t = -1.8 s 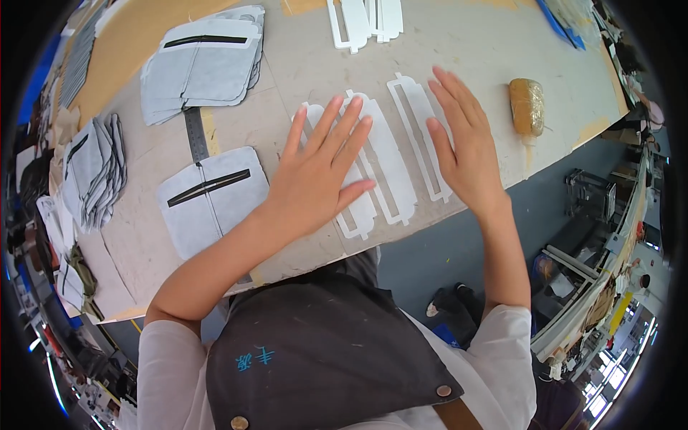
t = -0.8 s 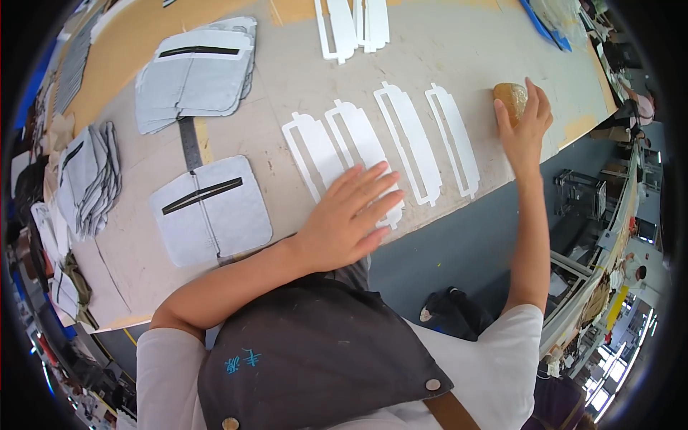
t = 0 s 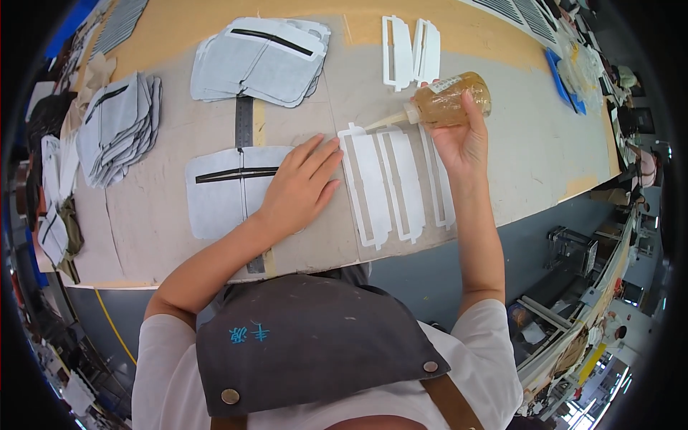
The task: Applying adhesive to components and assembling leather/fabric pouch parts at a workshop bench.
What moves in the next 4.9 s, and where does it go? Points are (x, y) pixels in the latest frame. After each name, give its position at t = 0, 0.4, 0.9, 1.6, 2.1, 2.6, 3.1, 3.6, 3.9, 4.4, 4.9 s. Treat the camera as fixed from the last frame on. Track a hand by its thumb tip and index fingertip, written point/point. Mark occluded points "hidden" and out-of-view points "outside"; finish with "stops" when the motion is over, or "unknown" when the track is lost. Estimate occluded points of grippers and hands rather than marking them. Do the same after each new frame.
amber glue squeeze bottle: (449, 101) (431, 90) (423, 91) (426, 104) (440, 160) (459, 165) (426, 103) (418, 114) (426, 145) (434, 192) (453, 167)
right hand: (464, 92)/(453, 80) (445, 91)/(442, 75) (431, 89)/(435, 76) (433, 101)/(433, 90) (440, 159)/(440, 140) (462, 166)/(449, 141) (431, 102)/(433, 88) (424, 113)/(426, 100) (427, 146)/(429, 126) (431, 195)/(434, 172) (452, 167)/(449, 148)

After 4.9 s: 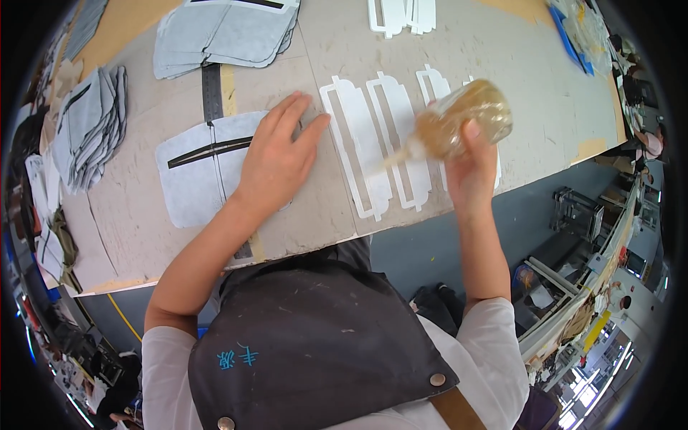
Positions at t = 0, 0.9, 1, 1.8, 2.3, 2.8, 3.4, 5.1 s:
amber glue squeeze bottle: (461, 121) (464, 106) (466, 118) (467, 46) (478, 93) (484, 152) (472, 59) (480, 137)
right hand: (458, 122)/(453, 100) (464, 102)/(464, 84) (466, 117)/(466, 96) (471, 39)/(465, 30) (479, 86)/(477, 74) (485, 148)/(480, 127) (475, 53)/(470, 41) (480, 136)/(475, 118)

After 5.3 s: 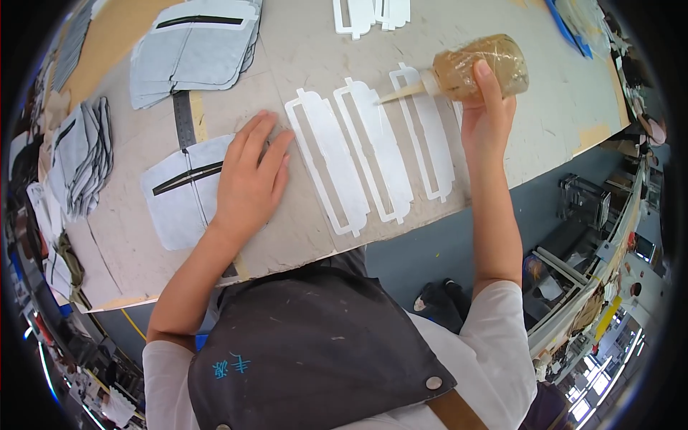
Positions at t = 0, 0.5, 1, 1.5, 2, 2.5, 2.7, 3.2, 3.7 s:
amber glue squeeze bottle: (477, 69) (478, 80) (487, 137) (483, 110) (500, 135) (490, 46) (488, 44) (503, 99) (507, 150)
left hand: (277, 157)/(286, 133) (276, 158)/(284, 133) (273, 152)/(279, 130) (271, 157)/(275, 129) (265, 154)/(272, 128) (270, 164)/(273, 135) (271, 164)/(275, 137) (267, 161)/(273, 133) (264, 157)/(270, 130)
right hand: (482, 65)/(480, 52) (478, 73)/(477, 58) (489, 135)/(485, 113) (483, 112)/(481, 88) (504, 130)/(493, 111) (493, 39)/(488, 29) (486, 36)/(485, 28) (505, 92)/(501, 80) (511, 146)/(505, 124)

